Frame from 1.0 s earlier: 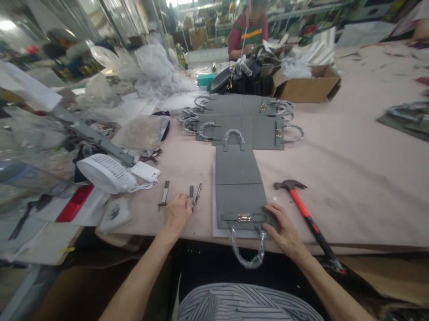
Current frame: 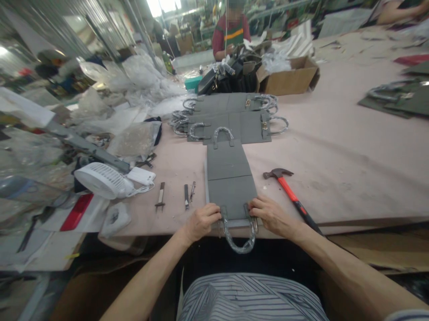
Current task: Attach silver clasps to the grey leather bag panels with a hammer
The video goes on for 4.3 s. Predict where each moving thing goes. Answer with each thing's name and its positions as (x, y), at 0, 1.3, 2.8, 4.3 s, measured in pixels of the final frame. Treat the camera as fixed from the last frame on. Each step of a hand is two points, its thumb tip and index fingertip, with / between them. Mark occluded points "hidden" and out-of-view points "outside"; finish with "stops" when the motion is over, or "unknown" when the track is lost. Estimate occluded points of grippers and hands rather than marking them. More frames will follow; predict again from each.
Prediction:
flat metal chisel punch: (186, 196) (182, 195) (215, 201) (220, 205)
left hand: (214, 215)/(221, 221) (180, 209)/(180, 205) (222, 201)/(222, 200) (226, 205)/(228, 203)
right hand: (257, 212)/(250, 218) (242, 207)/(238, 200) stops

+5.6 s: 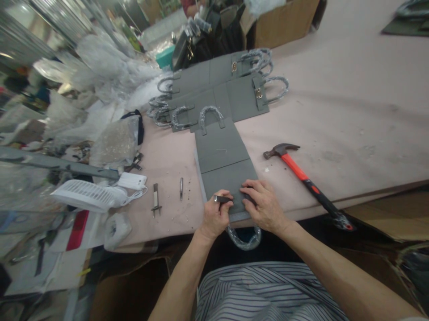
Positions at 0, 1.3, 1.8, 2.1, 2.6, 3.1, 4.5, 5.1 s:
claw hammer with red and black handle: (304, 178) (306, 177) (330, 176) (360, 176) (307, 183) (303, 188) stops
flat metal chisel punch: (222, 200) (231, 194) (232, 195) (232, 196) (231, 199) (228, 201) (227, 200) (235, 199)
left hand: (228, 200)/(229, 194) (232, 201)/(236, 195) (233, 201)/(236, 201) (233, 201)/(236, 200) (233, 202)/(236, 198) (231, 205)/(234, 202) (232, 201)/(234, 198) (236, 201)/(240, 199)
right hand: (246, 199)/(240, 192) (299, 180)/(302, 192) unknown

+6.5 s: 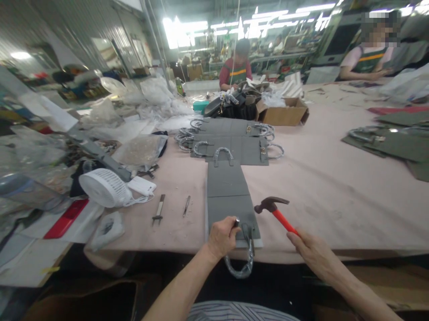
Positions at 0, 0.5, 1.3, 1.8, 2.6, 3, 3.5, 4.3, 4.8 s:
claw hammer with red and black handle: (288, 226) (291, 229) (291, 229) (291, 229) (291, 229) (291, 229) (291, 229) (285, 221) (271, 237)
flat metal chisel punch: (236, 224) (232, 219) (194, 212) stops
thin round metal punch: (186, 206) (186, 206) (186, 206) (184, 203) (225, 216) (227, 219) (230, 220) (234, 221) (235, 222)
left hand: (236, 226)/(238, 225) (233, 220)/(234, 221) (186, 201)/(183, 202) (187, 198)/(186, 202) (228, 214)/(228, 217) (228, 218)/(232, 220) (231, 221)/(236, 224) (234, 223)/(238, 226) (234, 224)/(238, 226)
right hand: (289, 232)/(295, 245) (244, 229)/(242, 214) (242, 228)/(241, 215) (242, 229)/(240, 215) (242, 230)/(239, 216) (242, 231)/(240, 216) (251, 225)/(249, 214) (276, 229)/(283, 241) (283, 243)/(289, 256)

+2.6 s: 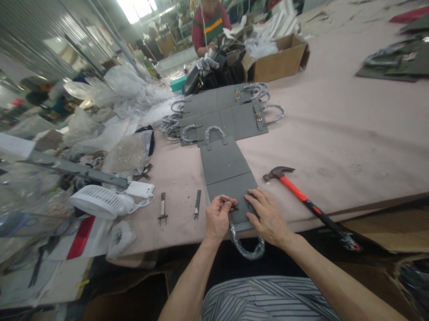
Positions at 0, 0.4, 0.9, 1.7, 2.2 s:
claw hammer with red and black handle: (305, 200) (305, 200) (305, 200) (292, 199) (279, 220)
thin round metal punch: (227, 203) (230, 205) (233, 206) (239, 205) (239, 206)
left hand: (230, 200)/(232, 202) (231, 204)/(236, 205) (234, 206)/(241, 208) (239, 207)/(244, 209) (239, 209)/(244, 209)
right hand: (250, 212)/(244, 197) (250, 212)/(244, 198) (257, 205)/(254, 194) (282, 211)/(293, 221) (293, 226)/(304, 236)

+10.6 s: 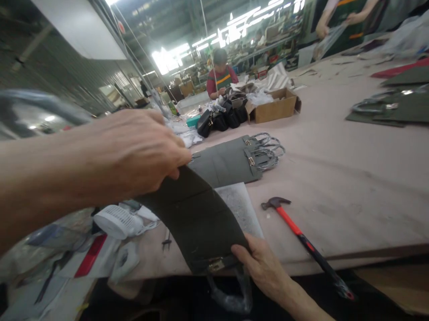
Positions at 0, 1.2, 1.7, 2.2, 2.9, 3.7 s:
grey leather bag panel with handles: (194, 214) (227, 211) stops
two-pronged metal punch: (167, 239) (167, 239) (167, 239) (167, 239) (167, 229) (196, 243)
left hand: (183, 156)/(169, 167) (221, 233)/(218, 218) (215, 233)/(214, 221) (190, 231)/(191, 233) (174, 228)/(170, 232) (207, 247)/(206, 243)
right hand: (233, 243)/(231, 253) (251, 237)/(259, 237) (243, 247)/(240, 235) stops

